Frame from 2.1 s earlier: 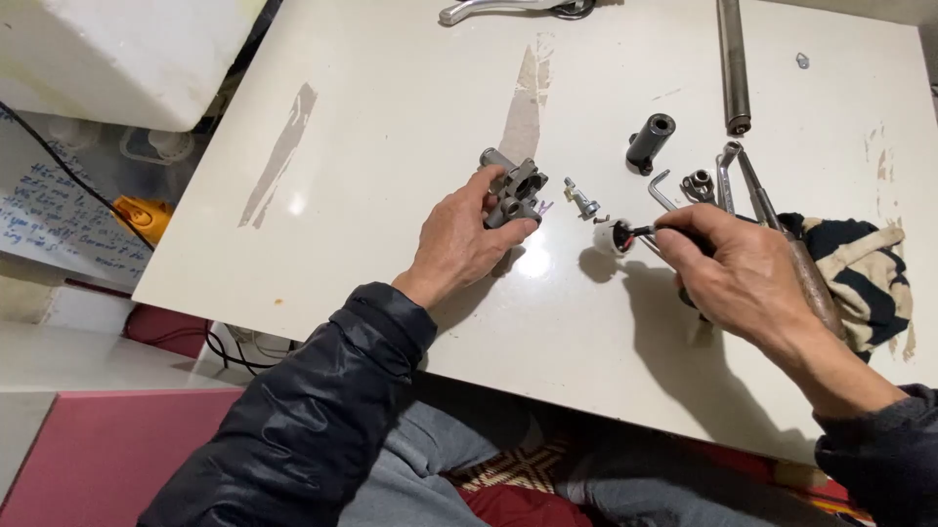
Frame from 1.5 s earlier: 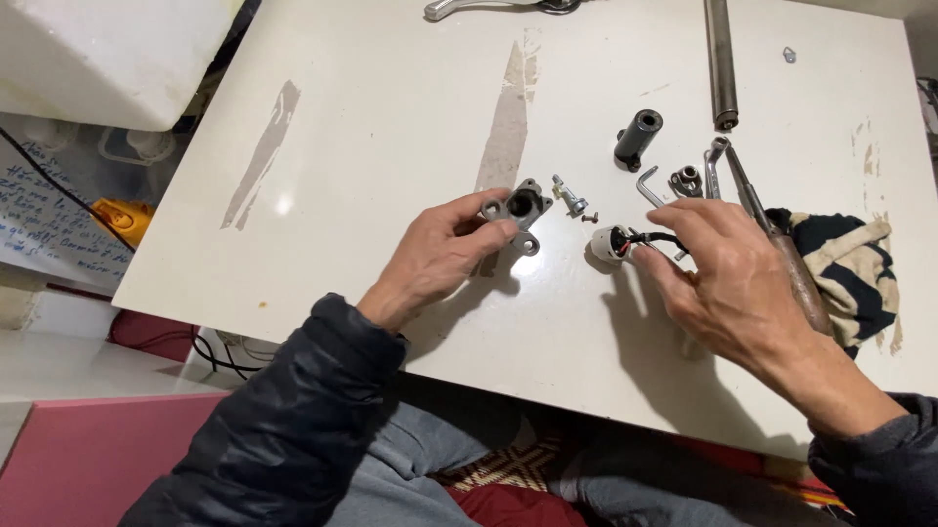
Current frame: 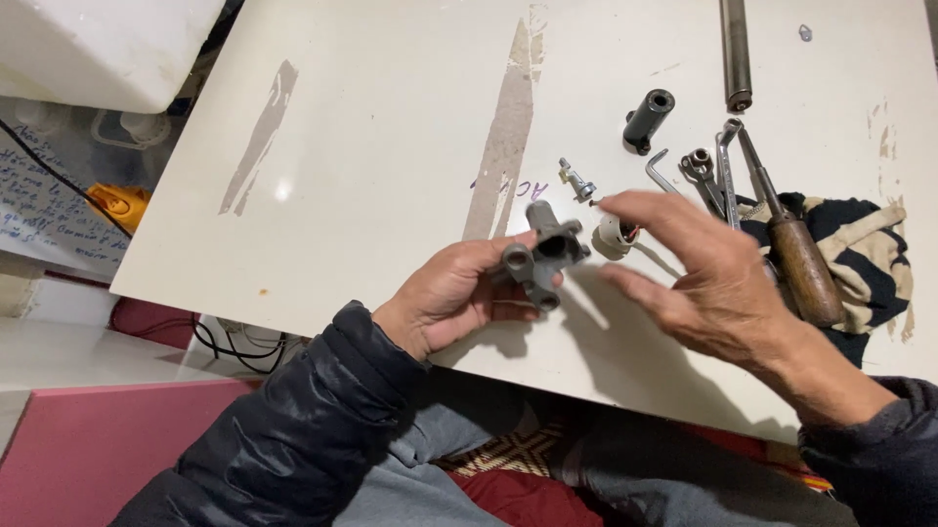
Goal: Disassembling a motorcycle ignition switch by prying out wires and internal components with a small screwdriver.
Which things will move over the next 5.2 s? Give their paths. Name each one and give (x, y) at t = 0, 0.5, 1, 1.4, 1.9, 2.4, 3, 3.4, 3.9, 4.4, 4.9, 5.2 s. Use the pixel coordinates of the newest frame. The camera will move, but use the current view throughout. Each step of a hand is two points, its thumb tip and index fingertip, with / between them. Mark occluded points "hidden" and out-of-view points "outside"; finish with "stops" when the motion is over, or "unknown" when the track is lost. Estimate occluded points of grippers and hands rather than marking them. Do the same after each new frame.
grey metal ignition lock housing: (545, 255) (527, 238) (526, 239) (514, 229) (525, 199) (540, 188) (543, 161) stops
white switch base with wire and black cap: (616, 234) (619, 225) (622, 235) (621, 234) (617, 246) (717, 175) (655, 209) (594, 294) (578, 309) (571, 311) (533, 290) (548, 268)
small orange-handled screwdriver: hidden (648, 220) (648, 220) (648, 220) (648, 220) (648, 220) (648, 220) (648, 220) (648, 220) (666, 244) (678, 261) (684, 253)
left hand: (523, 236)/(549, 256) (508, 222)/(533, 231) (507, 219)/(534, 226) (511, 218)/(517, 240) (531, 191)/(525, 222) (545, 181)/(522, 208) (517, 177)/(504, 181) (593, 277)/(596, 306) (579, 293)/(594, 293) (579, 304)/(590, 286) (529, 281)/(555, 272) (531, 247)/(563, 243)
right hand: (608, 275)/(603, 209) (652, 241)/(657, 208) (661, 229)/(662, 227) (662, 228)/(659, 223) (656, 240)/(648, 235) (769, 186)/(762, 175) (699, 210)/(696, 202) (629, 285)/(611, 275) (595, 201)/(588, 151) (562, 176)/(560, 161) (670, 278)/(701, 267) (690, 265)/(713, 270)

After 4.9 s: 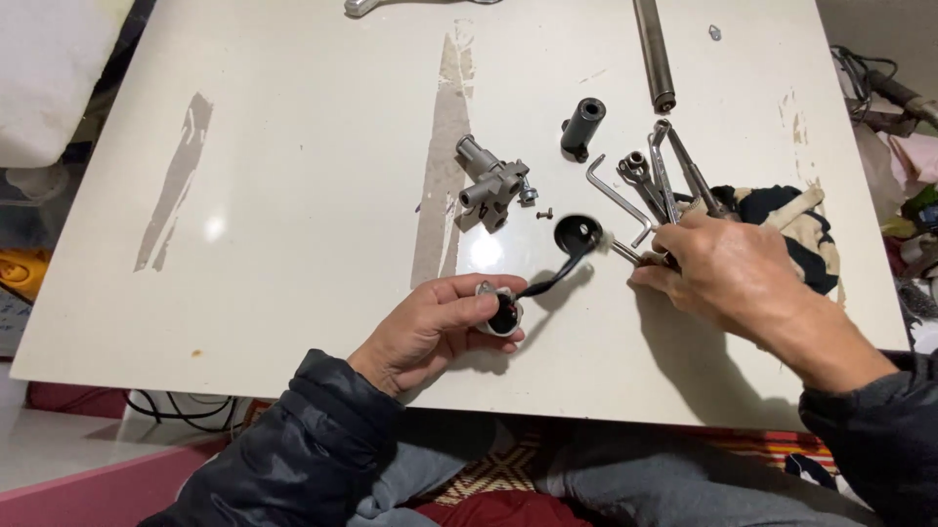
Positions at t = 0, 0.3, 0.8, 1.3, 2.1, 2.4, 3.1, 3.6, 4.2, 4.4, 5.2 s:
white switch base with wire and black cap: (498, 310) (511, 287) (514, 285) (539, 297) (531, 304) (528, 308) (512, 308) (513, 312) (516, 311) (518, 312) (526, 321)
small orange-handled screwdriver: (645, 261) (651, 251) (649, 309) (643, 337) (639, 346) (629, 353) (609, 351) (633, 341) stops
left hand: (492, 303)/(520, 288) (489, 269)/(525, 257) (485, 272)/(522, 255) (520, 297)/(536, 262) (548, 330)/(552, 282) (545, 330)/(550, 281) (534, 328)/(532, 283) (532, 339)/(528, 288) (534, 341)/(523, 280) (534, 345)/(514, 281) (543, 348)/(525, 274)
right hand: (639, 278)/(669, 262) (657, 262)/(682, 263) (678, 337)/(651, 338) (660, 356)/(638, 348) (656, 359)/(638, 348) (645, 373)/(624, 351) (616, 370)/(596, 344) (634, 370)/(619, 339) (632, 371)/(619, 344) (632, 370)/(618, 341) (624, 374)/(615, 343)

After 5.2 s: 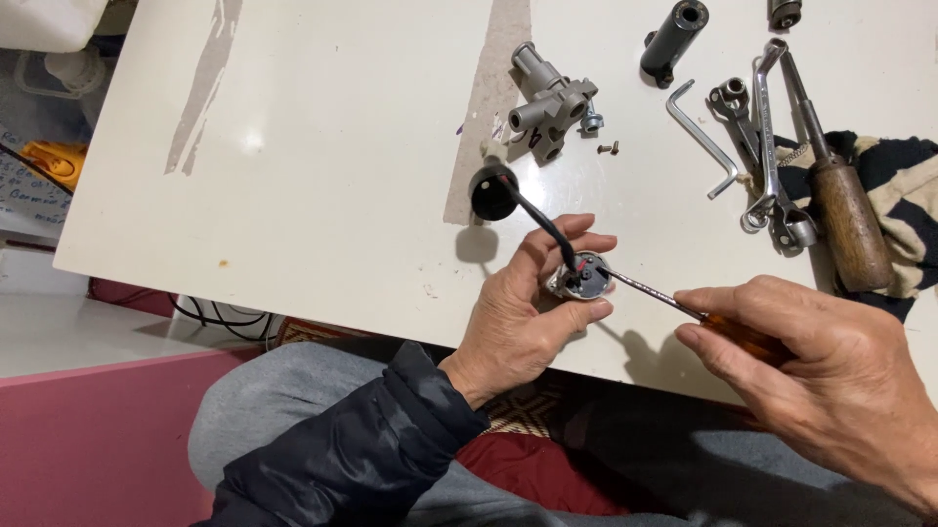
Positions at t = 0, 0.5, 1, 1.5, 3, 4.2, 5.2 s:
small orange-handled screwdriver: (699, 315) (691, 313) (693, 319) (667, 302) (690, 315) (692, 312) (700, 310)
left hand: (599, 310)/(591, 221) (593, 293)/(587, 222) (602, 295)/(591, 240) (608, 300)/(582, 243) (589, 296)/(596, 237) (599, 309)/(600, 243) (605, 312)/(597, 247)
right hand: (692, 348)/(686, 312) (689, 354)/(679, 321) (696, 345)/(677, 298) (689, 335)/(674, 291) (681, 347)/(676, 306) (688, 340)/(677, 301) (697, 337)/(689, 298)

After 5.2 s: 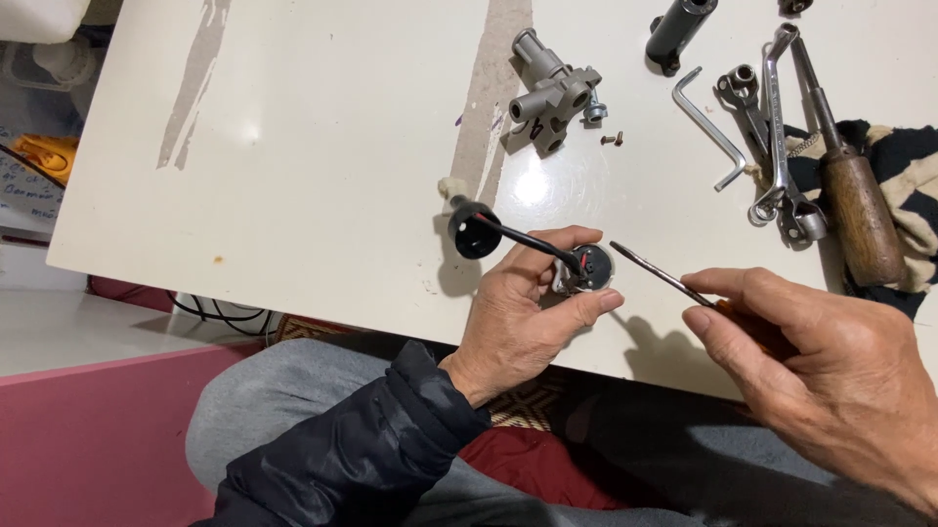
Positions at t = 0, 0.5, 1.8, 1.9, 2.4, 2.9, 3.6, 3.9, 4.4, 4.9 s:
white switch base with wire and black cap: (586, 268) (585, 267) (586, 271) (586, 272) (588, 271) (591, 273) (592, 277) (598, 284) stops
small orange-handled screwdriver: (706, 303) (705, 304) (702, 309) (702, 310) (705, 309) (707, 311) (698, 310) (691, 301) (678, 298) (679, 301)
left hand: (608, 305)/(601, 238) (608, 303)/(599, 237) (616, 309)/(599, 242) (617, 308)/(598, 241) (601, 300)/(599, 239) (605, 302)/(600, 241) (610, 309)/(604, 248) (608, 317)/(616, 255) (610, 312)/(605, 246) (607, 324)/(609, 266)
right hand: (703, 331)/(695, 291) (703, 335)/(692, 298) (700, 340)/(689, 303) (701, 339)/(691, 305) (702, 339)/(691, 302) (703, 342)/(692, 302) (702, 348)/(682, 299) (721, 342)/(691, 290) (712, 330)/(686, 290) (708, 329)/(684, 294)

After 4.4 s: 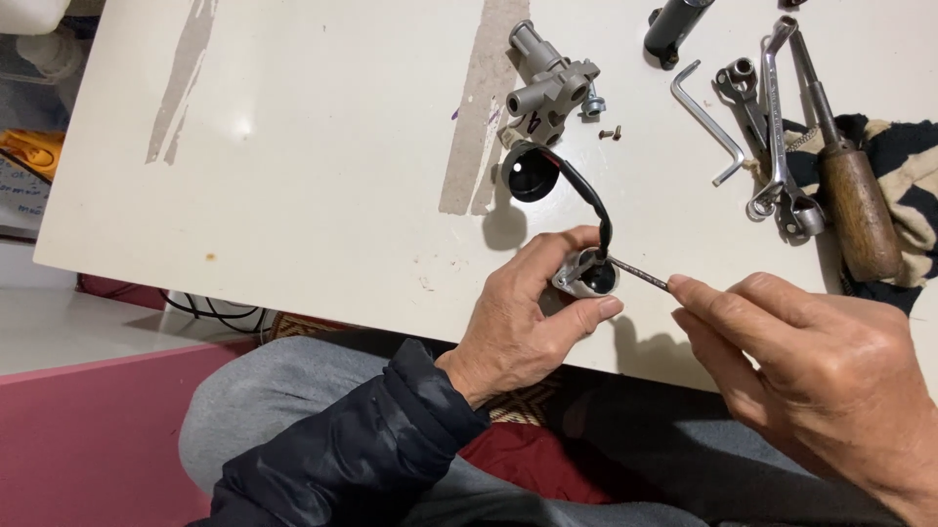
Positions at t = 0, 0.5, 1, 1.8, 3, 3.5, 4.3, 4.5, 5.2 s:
small orange-handled screwdriver: (676, 291) (676, 294) (687, 303) (691, 277) (652, 258) (657, 261) (656, 262) (657, 260) (655, 249)
left hand: (608, 306)/(603, 239) (605, 318)/(607, 259) (606, 322)/(612, 256) (580, 292)/(600, 227) (584, 287)/(602, 217) (582, 286)/(602, 220) (586, 293)/(606, 233) (587, 291)/(608, 238) (576, 280)/(599, 221)
right hand: (709, 324)/(684, 284) (706, 323)/(682, 288) (705, 346)/(679, 308) (684, 308)/(670, 287) (627, 281)/(611, 291) (627, 285)/(608, 276) (635, 283)/(618, 295) (637, 278)/(621, 305) (640, 266)/(623, 296)

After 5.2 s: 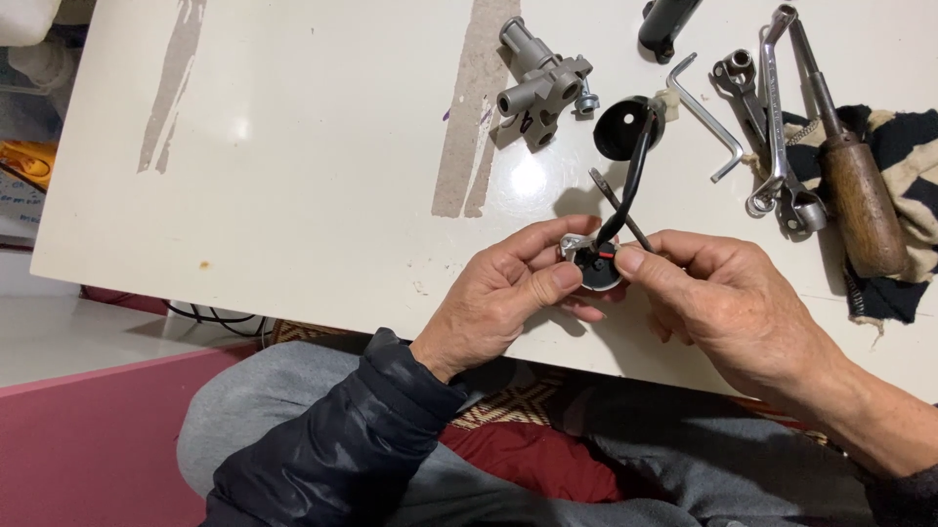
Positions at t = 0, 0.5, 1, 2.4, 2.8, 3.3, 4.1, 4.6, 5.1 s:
white switch base with wire and black cap: (594, 265) (595, 268) (589, 264) (567, 257) (574, 272) stops
small orange-handled screwdriver: (646, 244) (649, 244) (637, 237) (668, 290) (661, 307) (617, 309) (622, 301) (634, 316) hidden
left hand: (568, 276)/(590, 217) (574, 280)/(595, 215) (569, 277)/(589, 219) (553, 255)/(580, 220) (569, 269)/(601, 245) (574, 286)/(605, 256) (594, 310)/(608, 252) (598, 316)/(610, 263) (605, 305)/(610, 251)
right hand: (632, 261)/(616, 292) (636, 266)/(613, 281) (641, 257)/(608, 283) (685, 315)/(651, 278) (681, 332)/(633, 301) (677, 340)/(626, 307) (679, 328)/(639, 297) (666, 348)/(609, 305) (680, 346)/(617, 300)

